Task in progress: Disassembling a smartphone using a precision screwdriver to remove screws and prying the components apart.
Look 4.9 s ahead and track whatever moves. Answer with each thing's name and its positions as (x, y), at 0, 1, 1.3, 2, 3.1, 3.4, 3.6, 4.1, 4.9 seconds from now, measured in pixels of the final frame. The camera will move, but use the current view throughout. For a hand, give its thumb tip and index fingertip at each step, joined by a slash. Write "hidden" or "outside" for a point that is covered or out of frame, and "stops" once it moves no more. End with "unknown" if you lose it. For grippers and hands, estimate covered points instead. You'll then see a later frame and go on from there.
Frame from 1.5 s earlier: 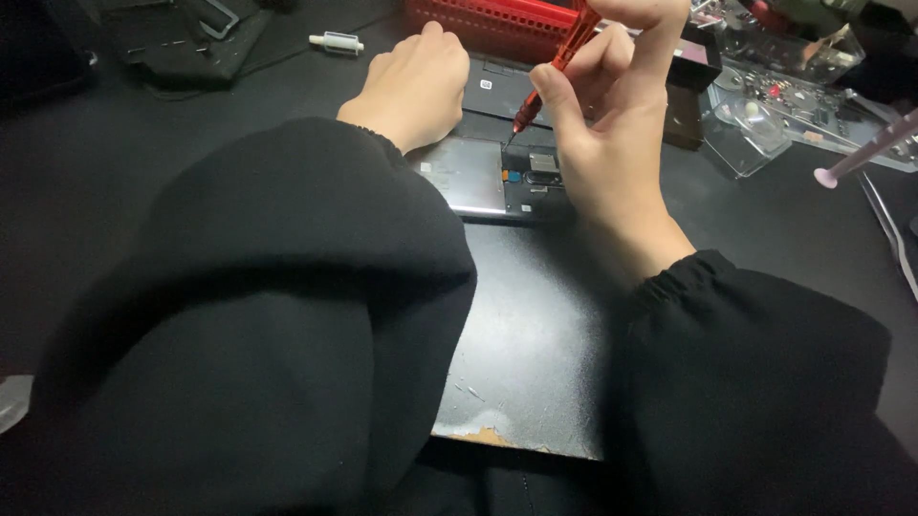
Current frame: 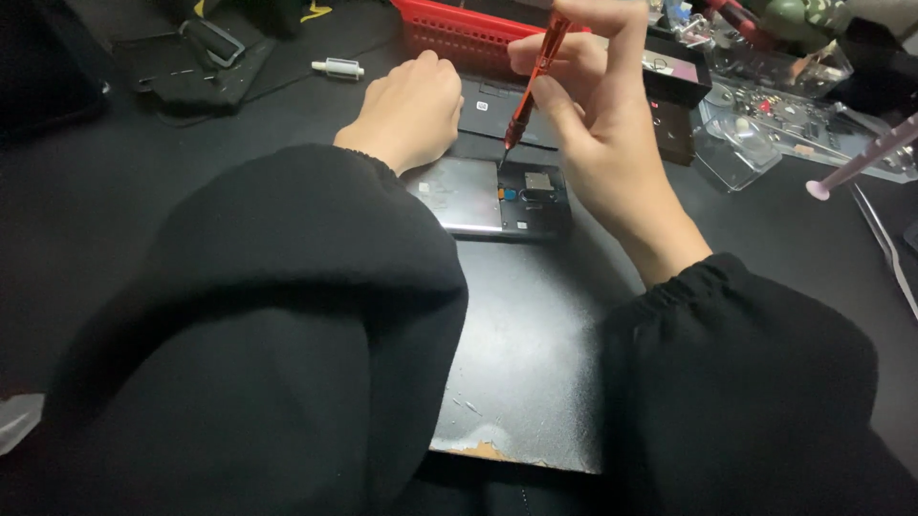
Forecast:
left hand: (458, 105)/(448, 91) (460, 103)/(451, 90) (461, 105)/(451, 90) (461, 106)/(449, 94) (448, 122)/(452, 100) (434, 120)/(450, 106) (430, 120)/(446, 112) (439, 119)/(449, 101) (445, 124)/(451, 93)
right hand: (539, 75)/(559, 21) (535, 87)/(553, 27) (522, 87)/(561, 24) (546, 93)/(566, 25) (512, 93)/(569, 32) (516, 90)/(566, 24) (518, 92)/(567, 23) (524, 92)/(545, 36) (511, 89)/(557, 33)

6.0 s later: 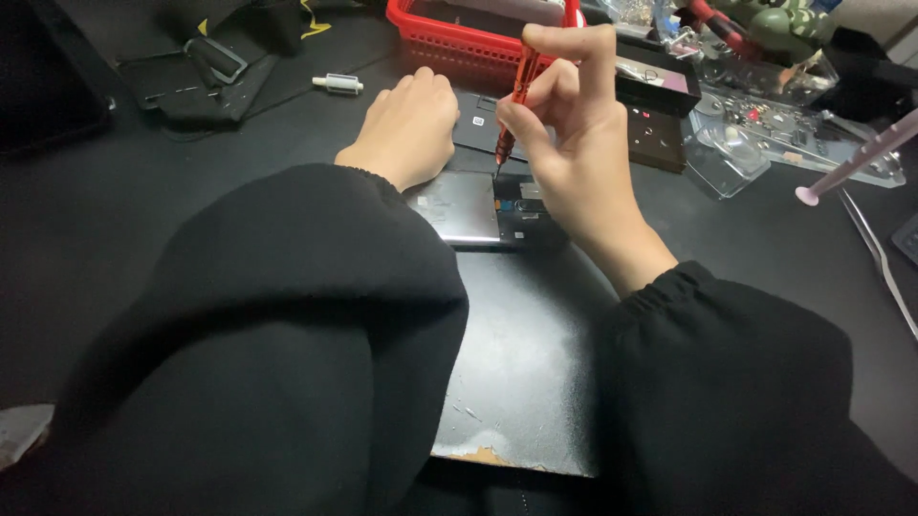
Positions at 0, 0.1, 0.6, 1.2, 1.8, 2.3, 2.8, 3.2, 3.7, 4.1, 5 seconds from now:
red precision screwdriver: (519, 92) (518, 92) (518, 96) (658, 58) (664, 60) (664, 59) (664, 56) (633, 56) (633, 56) (637, 51) (592, 81)
left hand: (442, 132)/(444, 105) (440, 131)/(444, 107) (442, 113)/(446, 95) (529, 88)/(530, 105) (541, 86)/(546, 113) (550, 87)/(549, 116) (543, 91)/(551, 117) (541, 117)/(544, 136) (540, 109)/(539, 127) (540, 111)/(540, 131) (553, 85)/(547, 186)
right hand: (502, 105)/(536, 41) (500, 104)/(533, 42) (503, 123)/(538, 43) (646, 50)/(739, 24) (656, 49)/(748, 30) (655, 46)/(746, 28) (650, 45)/(752, 19) (628, 50)/(757, 15) (623, 42)/(719, 4) (619, 45)/(724, 2) (575, 96)/(646, 3)

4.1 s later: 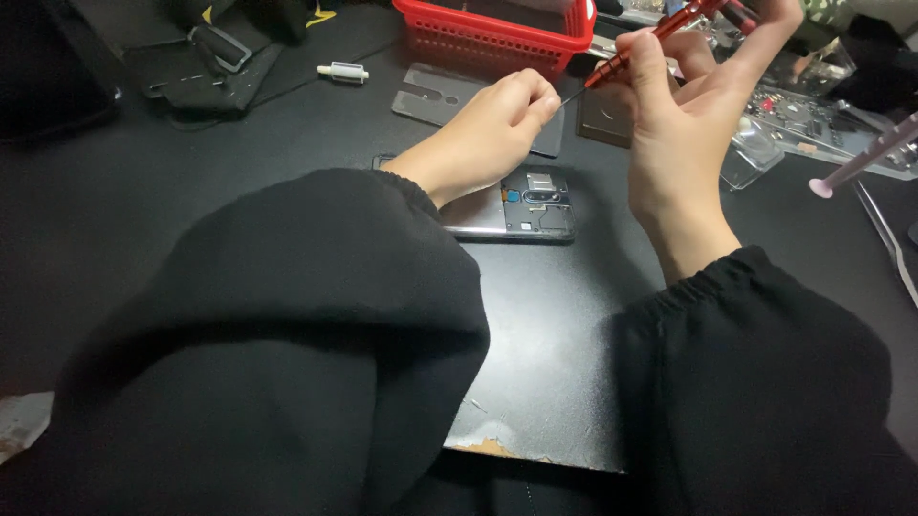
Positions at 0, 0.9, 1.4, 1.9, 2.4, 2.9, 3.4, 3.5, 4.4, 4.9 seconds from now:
red precision screwdriver: (651, 39) (604, 69) (597, 73) (597, 78) (602, 87) (612, 83) stops
left hand: (550, 101)/(550, 122) (566, 73)/(557, 178) (571, 79)/(556, 187) (537, 132)/(542, 157) (494, 114)/(505, 112) (552, 155)/(516, 156) (551, 158)/(514, 161) (552, 160)/(513, 163) (552, 161)/(514, 177) (551, 162)/(514, 178)
right hand: (633, 32)/outside (587, 85)/outside (579, 95)/(630, 11) (585, 101)/(621, 29) (560, 93)/(637, 28) (608, 85)/(648, 37) (585, 78)/(650, 35) (587, 78)/(646, 33) (591, 78)/(654, 33) (613, 87)/(653, 39)

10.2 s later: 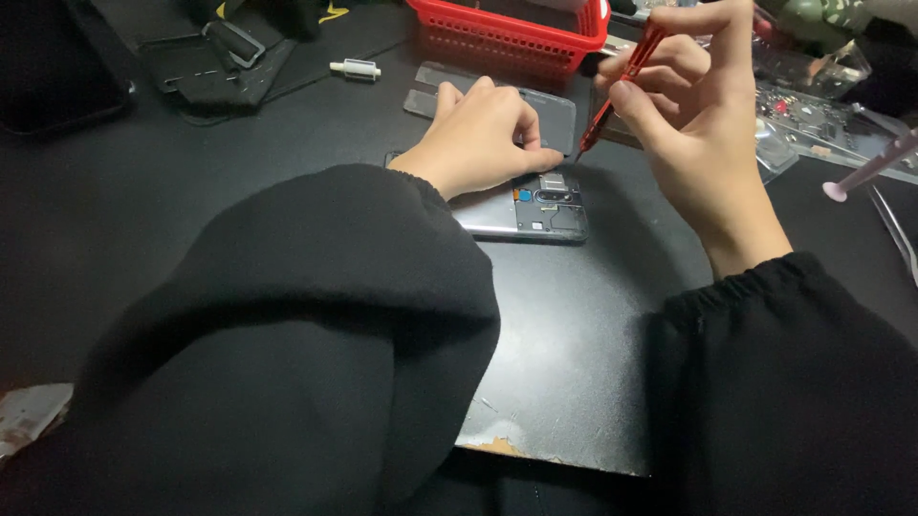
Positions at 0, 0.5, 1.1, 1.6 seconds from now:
right hand: (614, 85)/(665, 36) (604, 82)/(659, 33) (596, 78)/(649, 31) (598, 73)/(650, 30)

